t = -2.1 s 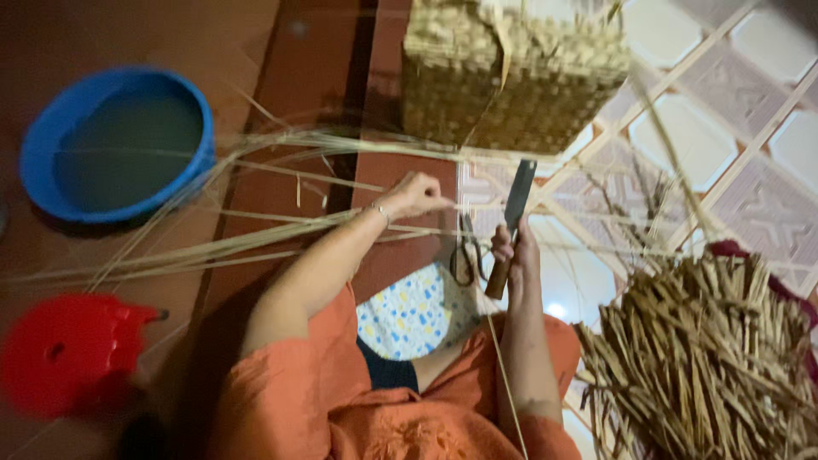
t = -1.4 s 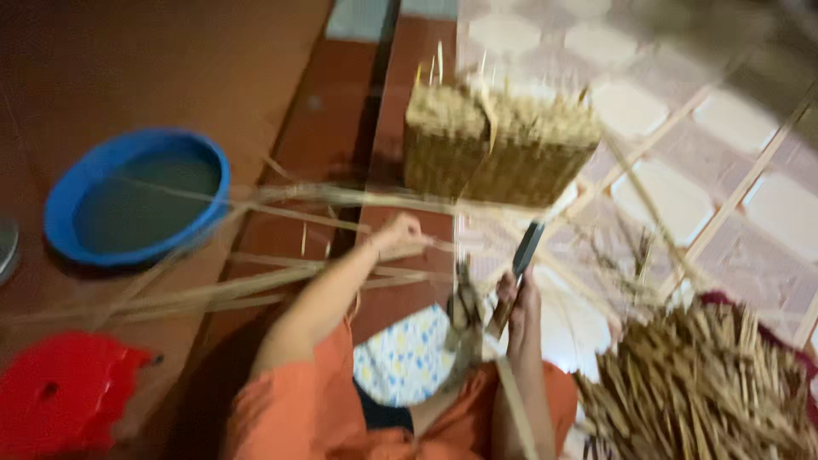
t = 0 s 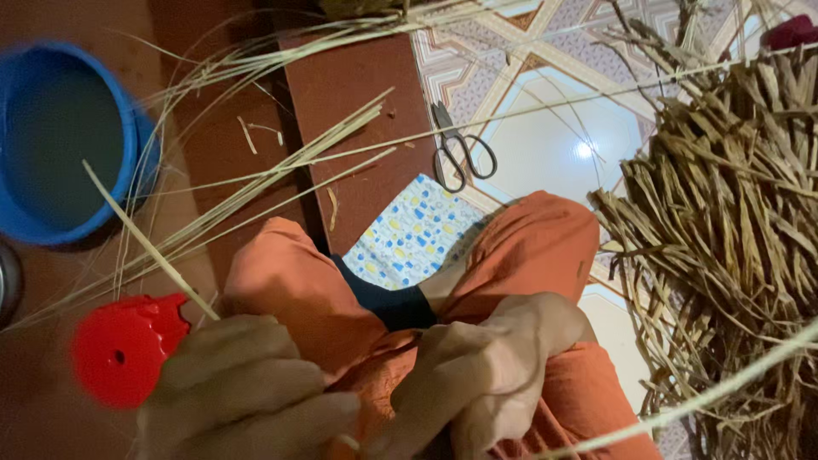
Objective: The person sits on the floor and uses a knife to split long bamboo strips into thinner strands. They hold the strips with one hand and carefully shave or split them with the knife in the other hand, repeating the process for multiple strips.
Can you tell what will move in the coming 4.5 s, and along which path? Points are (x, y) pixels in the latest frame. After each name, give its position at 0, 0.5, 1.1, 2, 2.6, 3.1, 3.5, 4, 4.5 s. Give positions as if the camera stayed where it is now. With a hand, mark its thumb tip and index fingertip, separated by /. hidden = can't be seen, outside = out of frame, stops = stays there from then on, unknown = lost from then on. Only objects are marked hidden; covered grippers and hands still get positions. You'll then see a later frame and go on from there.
wooden-handled knife: (500, 182) (564, 239) (571, 113) (591, 59) (628, 60) (429, 118) (452, 109) (474, 87) (490, 90)
long bamboo strip: (562, 448) (480, 284) (474, 148) (466, 83) (475, 66) (463, 93) (485, 77) (449, 83) (452, 85)
left hand: (360, 427)/(344, 399) (416, 316)/(357, 306) (398, 204)/(358, 200) (378, 127)/(341, 128) (370, 96)/(342, 103) (409, 104)/(384, 114) (388, 104)/(385, 110) (405, 99)/(398, 105) (399, 109)/(380, 115)
right hand: (504, 334)/(437, 318) (572, 283)/(487, 268) (598, 130)/(538, 108) (625, 55)/(585, 37) (653, 63)/(608, 49) (443, 106)/(424, 133) (475, 101)/(451, 126) (491, 69)/(476, 107) (505, 73)/(491, 89)

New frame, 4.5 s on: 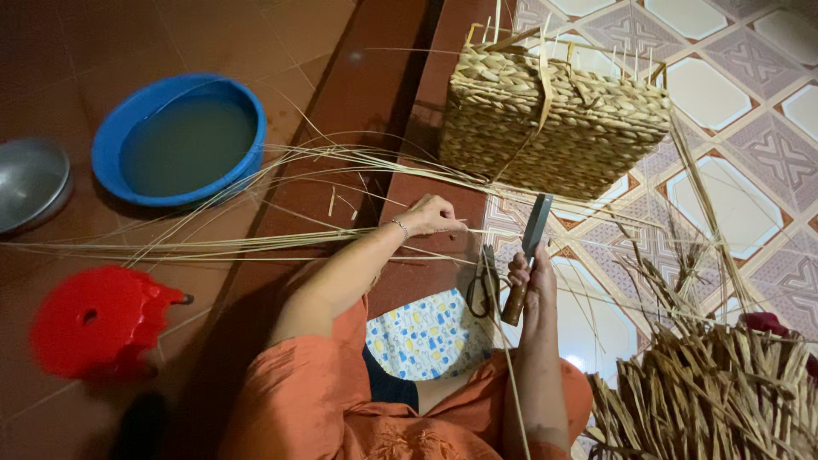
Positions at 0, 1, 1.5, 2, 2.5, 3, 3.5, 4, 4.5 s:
wooden-handled knife: (529, 249) (543, 252) (523, 388) (477, 411) (627, 356) (627, 279) (606, 260) (576, 264) (545, 266)
long bamboo strip: (505, 233) (552, 241) (499, 337) (530, 387) (537, 326) (537, 279) (555, 254) (543, 250) (527, 251)
left hand: (462, 231)/(445, 229) (520, 230)/(516, 234) (518, 318)/(504, 305) (488, 286)/(485, 277) (459, 228)/(449, 226) (489, 254)/(461, 267) (506, 249)/(497, 245) (504, 250)/(500, 248) (504, 248)/(495, 243)
right hand: (544, 242)/(530, 249) (565, 258)/(531, 236) (552, 356)/(488, 340) (566, 399)/(507, 372) (619, 387)/(565, 353) (632, 305)/(600, 273) (616, 278)/(587, 255) (591, 268)/(567, 250) (566, 283)/(535, 250)

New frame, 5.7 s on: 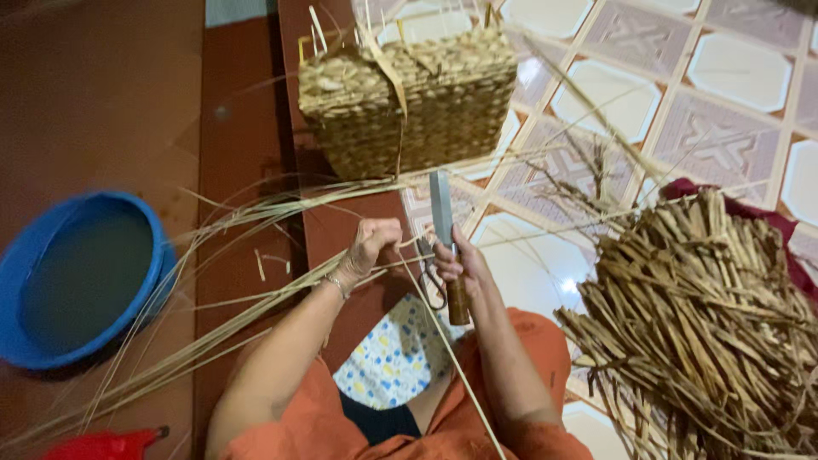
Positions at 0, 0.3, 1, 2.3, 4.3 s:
wooden-handled knife: (445, 236) (443, 234) (480, 232) (423, 231) (386, 273)
long bamboo strip: (419, 239) (421, 237) (444, 229) (401, 224) (346, 156)
left hand: (395, 231)/(390, 247) (403, 234)/(400, 250) (400, 234)/(402, 247) (406, 238)/(388, 201) (298, 154)/(284, 166)
right hand: (455, 218)/(432, 232) (452, 215)/(434, 232) (493, 207)/(473, 218) (440, 224)/(413, 233) (399, 279)/(376, 245)

